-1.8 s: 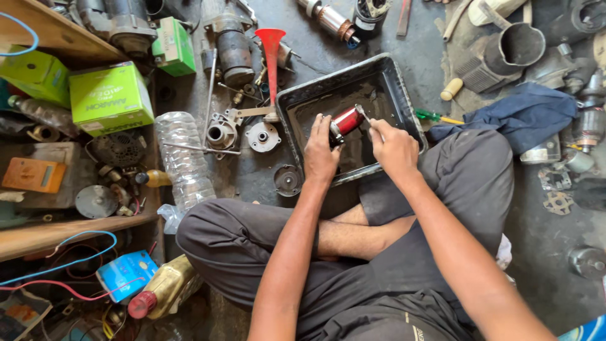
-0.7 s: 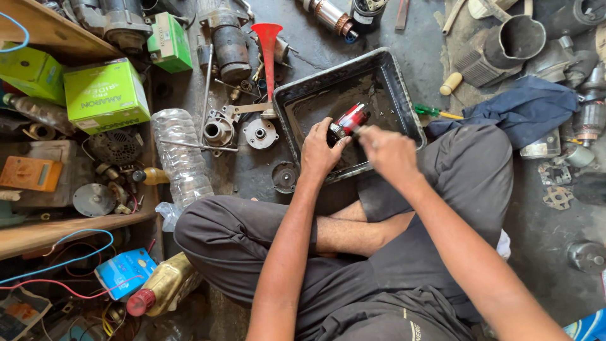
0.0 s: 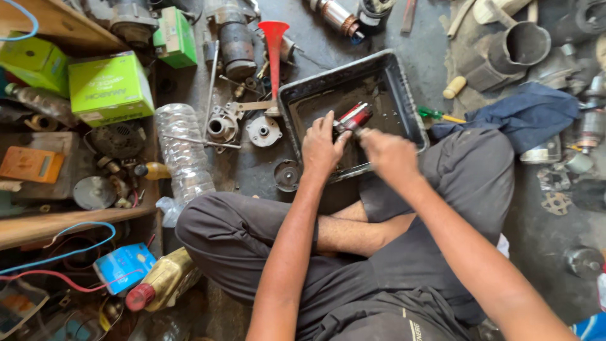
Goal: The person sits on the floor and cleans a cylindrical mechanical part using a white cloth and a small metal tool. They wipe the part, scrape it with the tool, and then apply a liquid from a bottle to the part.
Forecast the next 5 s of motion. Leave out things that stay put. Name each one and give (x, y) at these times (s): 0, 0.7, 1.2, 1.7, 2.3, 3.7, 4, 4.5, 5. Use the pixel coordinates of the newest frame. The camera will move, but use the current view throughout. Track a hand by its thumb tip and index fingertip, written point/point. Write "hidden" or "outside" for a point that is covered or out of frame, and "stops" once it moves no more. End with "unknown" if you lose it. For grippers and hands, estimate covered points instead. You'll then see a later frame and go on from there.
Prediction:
red cylindrical motor part: (351, 120) (347, 120) (353, 118) (365, 122) (341, 110) (339, 122) (341, 122) (329, 125) (335, 128)
white-handled small brush: (359, 133) (365, 126) (357, 137) (396, 115) (380, 122) (360, 137) (363, 142) (361, 142) (357, 138)
left hand: (349, 134)/(329, 113) (338, 125)/(330, 116) (337, 119)/(332, 117) (367, 140)/(356, 126) (350, 124)/(335, 101) (349, 128)/(332, 106) (353, 125)/(331, 104) (344, 128)/(319, 112) (342, 120)/(323, 118)
right hand: (367, 138)/(367, 132) (367, 135)/(367, 129) (367, 136)/(367, 127) (401, 126)/(402, 119) (387, 133)/(389, 126) (364, 146)/(361, 139) (366, 150)/(364, 142) (368, 149)/(366, 143) (361, 149)/(360, 137)

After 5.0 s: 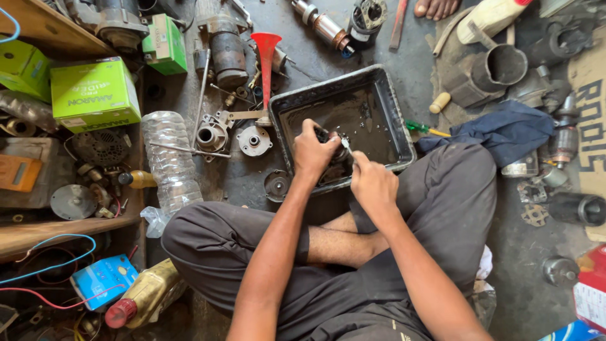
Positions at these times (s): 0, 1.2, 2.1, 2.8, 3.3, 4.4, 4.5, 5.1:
white-handled small brush: (349, 152) (363, 151) (341, 131) (360, 152) (351, 137) (357, 144) (374, 148) (355, 145)
right hand: (353, 163)/(353, 151) (371, 160)/(369, 153) (347, 146)/(346, 139) (365, 158)/(365, 151) (347, 138)/(347, 129) (363, 159)/(364, 151) (373, 156)/(373, 151) (353, 145)/(354, 135)

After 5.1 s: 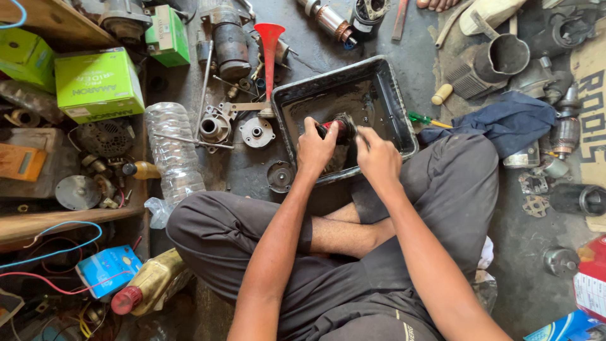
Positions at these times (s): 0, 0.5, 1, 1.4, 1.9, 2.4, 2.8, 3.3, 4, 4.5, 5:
red cylindrical motor part: (333, 129) (334, 126) (338, 130) (341, 131) (344, 136) (337, 128) (332, 134) (334, 132) (332, 128) (351, 134) (350, 135)
white-handled small brush: (361, 136) (360, 129) (358, 127) (353, 119) (374, 147) (366, 150) (360, 145) (347, 141) (388, 144) (394, 153) (387, 144)
left hand: (336, 123)/(316, 127) (332, 119)/(315, 126) (344, 126)/(322, 125) (351, 131)/(329, 129) (354, 136)/(339, 122) (341, 127)/(329, 119) (328, 122)/(316, 127) (325, 121)/(314, 128) (340, 126)/(324, 118) (358, 144)/(353, 117) (358, 145)/(347, 118)
right hand: (359, 136)/(360, 127) (359, 135)/(359, 125) (359, 136)/(357, 127) (361, 131)/(360, 126) (378, 154)/(378, 148) (373, 153)/(371, 147) (363, 148)/(365, 137) (348, 151)/(348, 138) (390, 154)/(392, 147) (408, 157)/(410, 144) (559, 41)/(585, 27)

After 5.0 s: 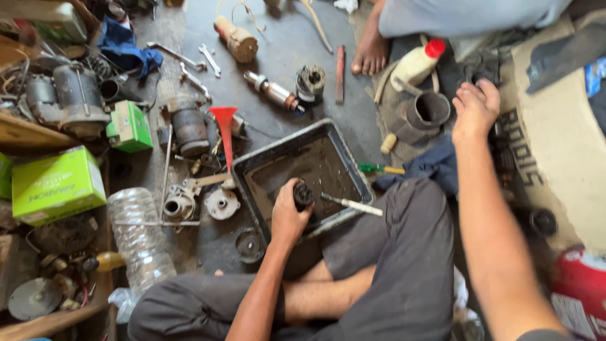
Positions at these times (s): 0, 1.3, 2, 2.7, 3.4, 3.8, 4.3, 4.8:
red cylindrical motor part: (303, 196) (287, 183) (290, 191) (305, 191) (311, 188) (306, 189) (300, 184) (301, 191)
cream plastic oil bottle: (415, 67) (507, 148) (378, 202) (356, 209) (341, 196) (347, 195) (359, 207) (361, 209)
red bottle cap: (435, 48) hidden (364, 182) (301, 208) (285, 200) (292, 198) (343, 188) (370, 203)
left hand: (312, 204)/(297, 181) (275, 185)/(275, 176) (273, 186)/(286, 181) (290, 182)/(303, 178) (292, 180)/(306, 176) (299, 181)/(306, 177) (309, 194)/(293, 173) (243, 186)/(276, 162)
right hand: (463, 93)/(479, 79) (546, 143)/(530, 116) (385, 228)/(388, 188) (360, 213)/(366, 190) (346, 195)/(350, 176) (355, 194)/(352, 178) (374, 225)/(364, 189) (364, 232)/(369, 188)

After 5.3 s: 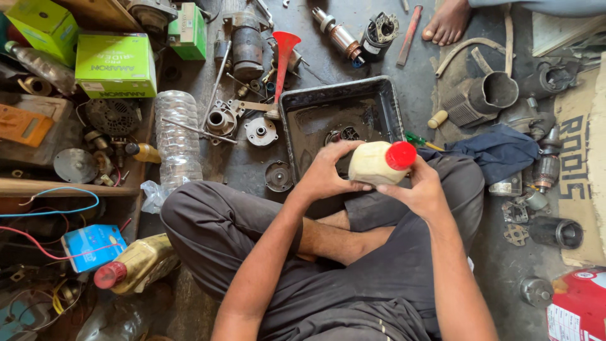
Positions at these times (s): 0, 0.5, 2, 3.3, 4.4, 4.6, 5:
cream plastic oil bottle: (376, 164) (363, 159) (334, 151) (429, 88) (426, 58) stops
red bottle cap: (401, 155) (369, 155) (319, 151) (457, 125) (420, 100) stops
left hand: (369, 190)/(366, 142) (367, 177)/(353, 144) (348, 175)/(338, 133) (420, 113)/(422, 72) (259, 45)/(250, 32) (49, 31)/(50, 40) (64, 64)/(31, 79)
right hand: (381, 188)/(392, 152) (379, 150)/(400, 138) (366, 154)/(371, 131) (431, 142)/(446, 121) unknown

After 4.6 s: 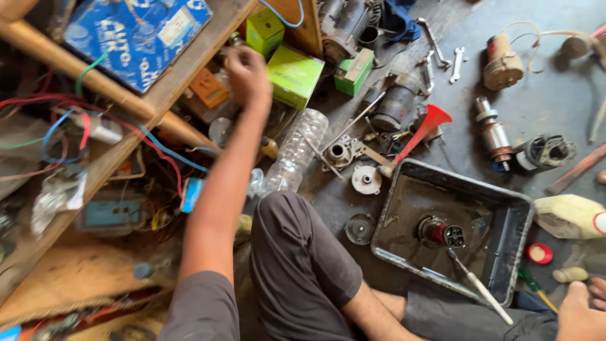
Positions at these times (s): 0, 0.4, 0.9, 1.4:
small clear bottle with green cap: (234, 44) (222, 61) (382, 194) (471, 310)
left hand: (250, 50)/(246, 55) (241, 69)/(216, 70) (387, 202)/(379, 180) (475, 313)/(477, 293)
right hand: (576, 287)/(591, 281) (560, 305)/(568, 300) (525, 286)/(526, 281) (465, 311)/outside

